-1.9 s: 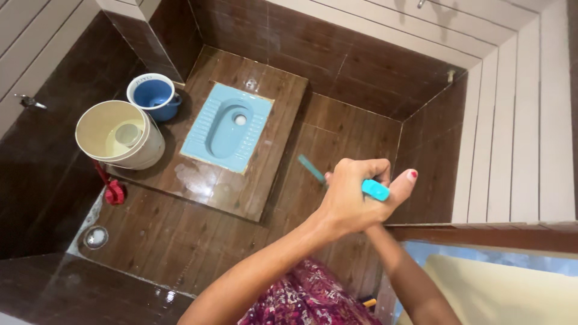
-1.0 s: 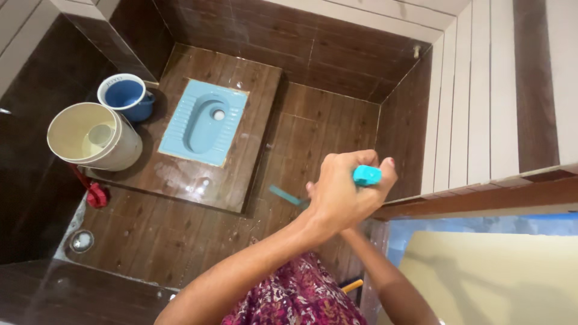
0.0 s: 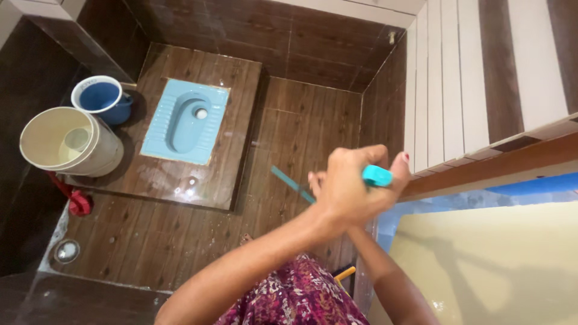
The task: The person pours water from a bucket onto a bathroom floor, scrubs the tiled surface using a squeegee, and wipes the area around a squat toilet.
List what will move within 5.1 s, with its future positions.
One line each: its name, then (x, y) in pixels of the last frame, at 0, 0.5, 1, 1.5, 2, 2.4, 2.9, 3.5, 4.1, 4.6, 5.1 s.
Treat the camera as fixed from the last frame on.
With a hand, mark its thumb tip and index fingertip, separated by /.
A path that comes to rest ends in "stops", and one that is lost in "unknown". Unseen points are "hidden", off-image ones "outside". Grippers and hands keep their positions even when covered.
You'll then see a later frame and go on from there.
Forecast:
teal floor squeegee: (372, 176) (262, 162) (293, 161) (311, 158) (369, 204) (381, 178) (372, 201) (350, 266) outside outside outside
left hand: (398, 160)/(374, 183) (289, 130)/(281, 158) (342, 139)/(308, 164) (358, 141)/(334, 157) (419, 192)/(388, 193) (426, 178)/(395, 180) (415, 199)/(389, 201) (383, 277)/(358, 270) outside outside outside
right hand: (312, 180)/(314, 185) (271, 173)/(280, 172) (293, 174)/(299, 167) (325, 166)/(329, 171) (379, 185)/(374, 191) (403, 190)/(388, 194) (392, 200)/(386, 200) (363, 268)/(358, 250) outside outside outside

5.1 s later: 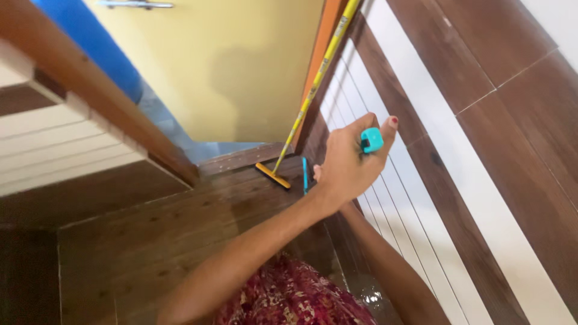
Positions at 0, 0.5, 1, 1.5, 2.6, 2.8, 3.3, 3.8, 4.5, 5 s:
teal floor squeegee: (368, 142) (358, 167) (448, 258) (457, 296) outside outside (335, 246) (330, 255) (349, 316) (362, 302)
left hand: (394, 123)/(366, 151) (435, 93)/(412, 112) (506, 213)/(472, 227) (506, 287)/(467, 272) outside outside (348, 202)/(330, 195) (325, 198)/(313, 195) (344, 287)/(335, 283) (361, 263)/(345, 259)
right hand: (317, 168)/(318, 172) (340, 180)/(344, 189) (361, 245)/(369, 250) (352, 235)/(354, 241) outside outside (328, 256)/(326, 259) (324, 269)/(325, 274) (342, 320)/(341, 322) (350, 308)/(351, 307)

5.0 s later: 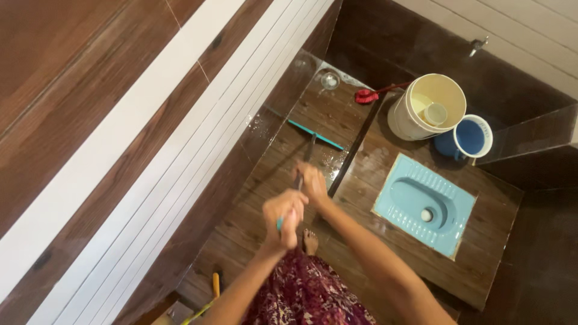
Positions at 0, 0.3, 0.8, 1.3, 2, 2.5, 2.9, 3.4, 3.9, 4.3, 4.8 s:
teal floor squeegee: (300, 179) (292, 175) (318, 163) (275, 206) (316, 139) (305, 154) (320, 177) (307, 202) (302, 208) (311, 181) (322, 170)
left hand: (293, 214)/(295, 225) (271, 225)/(272, 240) (332, 192)/(330, 200) (334, 81)/(318, 107) (373, 32)/(361, 59) (311, 174)/(300, 190) (339, 218)/(329, 225) (329, 268)/(316, 268) (316, 274)/(304, 276) (313, 227)/(307, 232) (343, 210)/(333, 215)
right hand: (298, 175)/(297, 174) (284, 190)/(281, 185) (315, 156)/(311, 157) (269, 183)/(264, 168) (303, 132)/(303, 117) (298, 147)/(296, 145) (309, 172)/(312, 169) (305, 201)/(304, 193) (303, 203)/(297, 201) (310, 181)/(305, 172) (321, 167)/(316, 162)

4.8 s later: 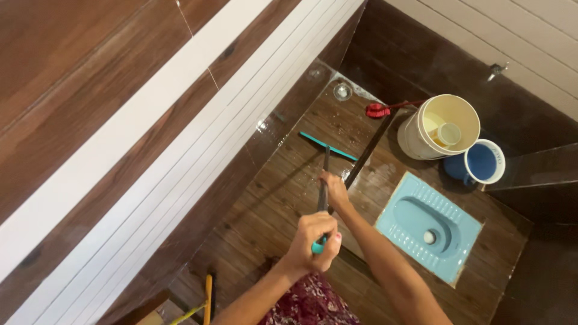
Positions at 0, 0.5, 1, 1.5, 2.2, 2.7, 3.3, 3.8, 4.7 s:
teal floor squeegee: (323, 191) (339, 157) (344, 156) (341, 166) (345, 160) (336, 184) (332, 190) (286, 218) (248, 251)
left hand: (337, 245)/(326, 248) (346, 209)/(340, 213) (349, 201)/(340, 208) (351, 218)/(343, 222) (355, 211)/(346, 216) (346, 237)/(337, 241) (342, 242)/(330, 247) (283, 256)/(272, 261) outside
right hand: (324, 185)/(320, 179) (332, 172)/(333, 167) (338, 173)/(334, 167) (338, 185)/(333, 177) (342, 183)/(337, 172) (328, 202)/(325, 195) (324, 207)/(322, 198) (281, 220)/(282, 209) (237, 263)/(236, 260)

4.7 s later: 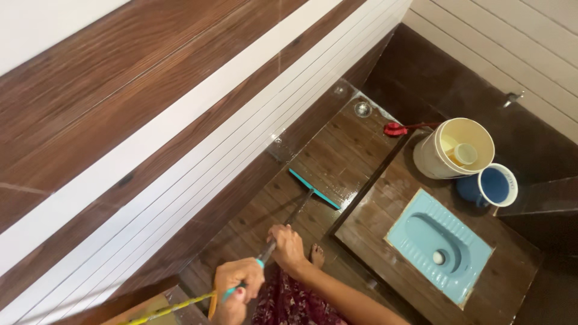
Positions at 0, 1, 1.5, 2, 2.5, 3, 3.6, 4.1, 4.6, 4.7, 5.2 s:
teal floor squeegee: (289, 223) (278, 247) (276, 240) (306, 216) (305, 215) (311, 213) (327, 202) (352, 169) (382, 140) (377, 146) (380, 137)
left hand: (235, 290)/(242, 295) (247, 309)/(247, 307) (250, 292)/(247, 296) (293, 260)/(289, 261) (297, 272)/(292, 272) (304, 269)/(299, 271) (328, 251)/(322, 254) (367, 215)/(358, 216) (402, 179)/(390, 181) (404, 180)/(391, 183) (403, 156)/(390, 159)
right hand: (270, 240)/(270, 236) (283, 239)/(281, 230) (280, 230)/(276, 221) (307, 213)/(302, 203) (302, 224)/(299, 214) (308, 227)/(306, 218) (324, 217)/(322, 207) (345, 187)/(340, 180) (368, 165)/(363, 159) (365, 170)/(359, 162) (368, 159)/(362, 149)

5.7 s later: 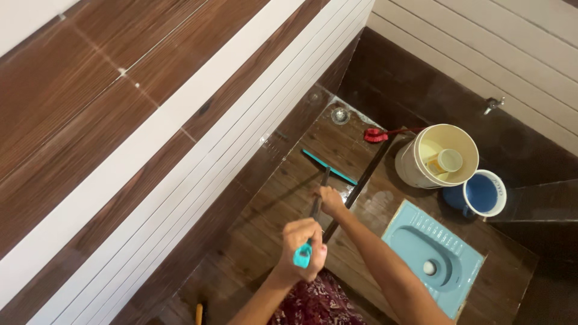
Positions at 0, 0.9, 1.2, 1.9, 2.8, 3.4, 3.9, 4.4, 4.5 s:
teal floor squeegee: (317, 202) (326, 185) (324, 200) (323, 191) (319, 200) (315, 212) (295, 224) (236, 278) (228, 283)
left hand: (322, 248)/(309, 248) (325, 245)/(318, 244) (322, 265)/(315, 261) (319, 243)/(311, 241) (323, 265)/(315, 265) (313, 286)/(304, 282) (279, 302)/(275, 299) outside outside
right hand: (317, 198)/(311, 192) (325, 200)/(320, 190) (321, 212)/(318, 205) (322, 199)/(317, 190) (322, 211)/(317, 204) (316, 225)/(310, 215) (296, 236)/(291, 221) (238, 280)/(236, 275) (233, 282)/(232, 277)

